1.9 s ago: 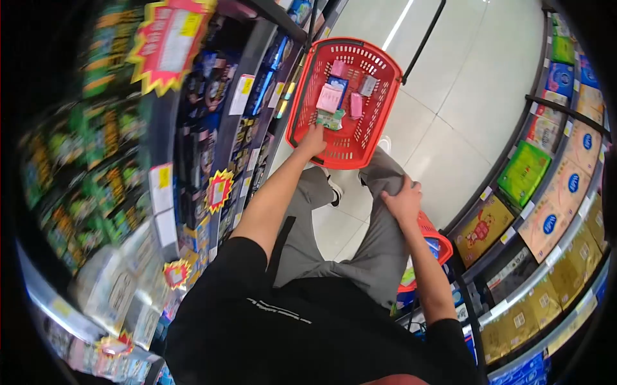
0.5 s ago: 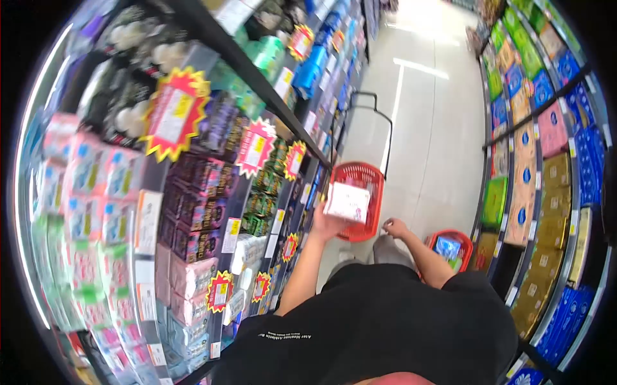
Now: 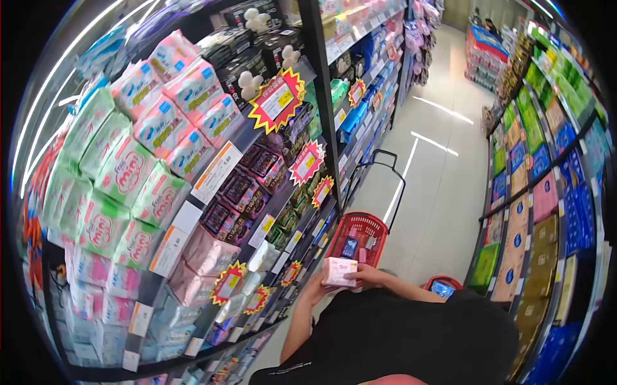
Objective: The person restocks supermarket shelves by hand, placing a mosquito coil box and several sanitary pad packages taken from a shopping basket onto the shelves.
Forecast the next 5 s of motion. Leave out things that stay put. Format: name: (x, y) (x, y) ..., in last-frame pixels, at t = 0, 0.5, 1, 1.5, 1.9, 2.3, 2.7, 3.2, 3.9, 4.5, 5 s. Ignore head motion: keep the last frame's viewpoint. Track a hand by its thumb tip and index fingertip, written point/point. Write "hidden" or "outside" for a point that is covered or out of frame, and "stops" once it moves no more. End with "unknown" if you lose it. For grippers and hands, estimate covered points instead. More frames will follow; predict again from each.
pale pink and white sanitary pad package: (339, 271) (341, 255) (347, 263) (392, 244) (436, 171) (447, 137) (438, 106) (415, 52) (403, 33) (406, 36) (408, 37)
left hand: (324, 267)/(335, 266) (329, 262)/(329, 254) (333, 273)/(342, 267) (392, 237)/(381, 230) (448, 168)/(429, 159) (453, 134)/(437, 131) (444, 106)/(428, 98) (413, 51)/(406, 51) (408, 36)/(398, 32) (415, 39)/(405, 34) (415, 36)/(407, 34)
right hand: (346, 275)/(341, 270) (359, 237)/(352, 242) (361, 243)/(352, 243) (400, 237)/(388, 223) (439, 163)/(428, 158) (452, 128)/(444, 126) (441, 103)/(440, 105) (420, 48)/(413, 49) (412, 31)/(403, 22) (415, 32)/(406, 26) (413, 32)/(408, 32)

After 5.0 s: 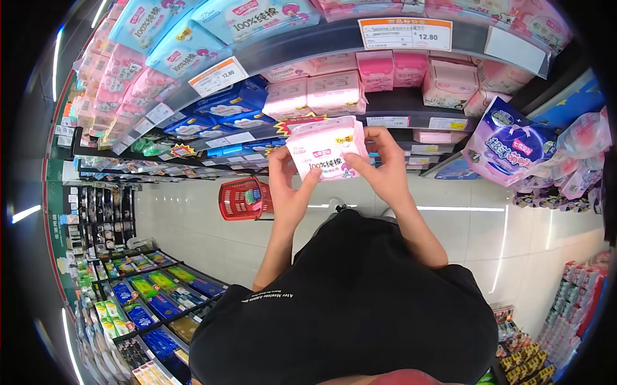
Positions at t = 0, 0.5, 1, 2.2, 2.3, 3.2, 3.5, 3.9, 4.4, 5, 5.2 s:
pale pink and white sanitary pad package: (327, 149) (302, 149) (275, 94) (273, 93) (273, 93) (273, 93) (273, 93) hidden hidden hidden hidden
left hand: (317, 169)/(295, 147) (287, 179)/(261, 150) (295, 198)/(293, 181) (273, 234)/(278, 237) (279, 246)/(285, 252) (272, 276)/(278, 281) (259, 275)/(261, 276) (230, 273)/(234, 275) (224, 257)/(228, 259) (225, 256)/(219, 257) (226, 253)/(220, 254)
right hand: (345, 157)/(358, 139) (314, 155)/(329, 135) (281, 101)/(295, 68) (306, 209)/(305, 202) (325, 206)/(325, 198) (322, 223)/(327, 221) (296, 227)/(302, 226) (271, 226)/(277, 226) (259, 230)/(265, 230) (244, 214)/(245, 211) (252, 203)/(253, 198)

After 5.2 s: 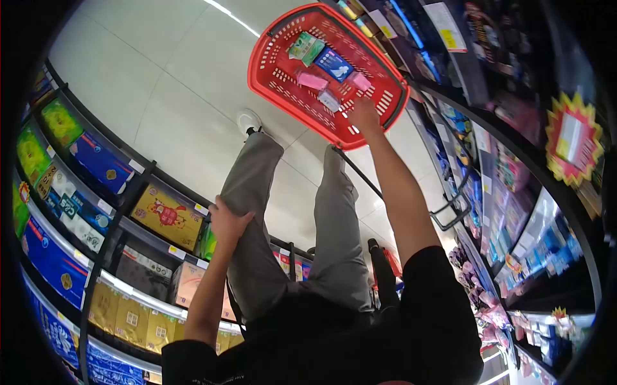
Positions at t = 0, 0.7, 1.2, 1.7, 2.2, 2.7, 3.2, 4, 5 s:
small bright pink sanitary pad package: (361, 82) (361, 82) (344, 89) (351, 84) (333, 124) (424, 219) (419, 249) outside outside
left hand: (250, 216)/(216, 197) (245, 203)/(212, 191) (239, 193)/(206, 180) (240, 197)/(210, 184) (261, 214)/(235, 201) (255, 237)/(249, 231) (273, 254)/(265, 237) outside (239, 286)/(234, 270)
right hand: (350, 111)/(358, 103) (347, 102)/(358, 90) (340, 94)/(352, 77) (347, 88)/(356, 81) (341, 127)/(354, 116) (431, 220)/(439, 208) (418, 255)/(434, 238) (418, 379)/(405, 363) outside

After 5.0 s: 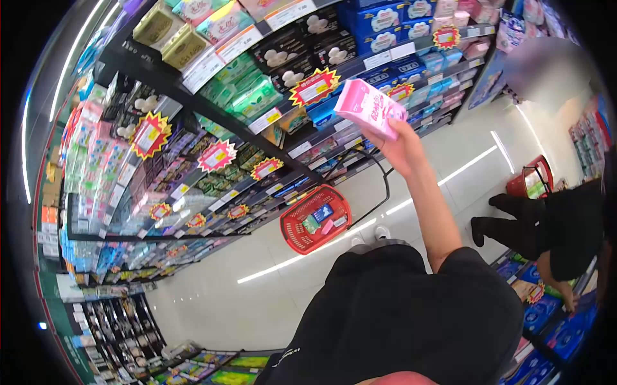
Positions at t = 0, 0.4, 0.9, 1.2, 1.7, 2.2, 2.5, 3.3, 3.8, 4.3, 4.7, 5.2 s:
small bright pink sanitary pad package: (370, 109) (342, 214) (463, 122) (491, 111) (497, 76) (476, 8) (477, 6) (465, 1) hidden hidden hidden hidden
left hand: (332, 298)/(330, 296) (316, 250)/(319, 251) (354, 246)/(355, 249) (395, 245)/(394, 248) (411, 185)/(407, 188) (421, 134)/(419, 138) (421, 127)/(420, 131) (464, 185)/(462, 191) (459, 194)/(458, 201) (420, 222)/(421, 223) (422, 245)/(430, 248) (396, 272)/(397, 274)
right hand: (390, 121)/(377, 105) (354, 228)/(344, 206) (479, 119)/(449, 115) (499, 106)/(478, 106) (498, 80)/(501, 64) (476, 17)/(482, 3) (475, 13)/outside (493, 28)/(492, 22) (484, 132)/(482, 133) (455, 146)/(455, 148) (419, 167)/(420, 168) (385, 187)/(389, 187)

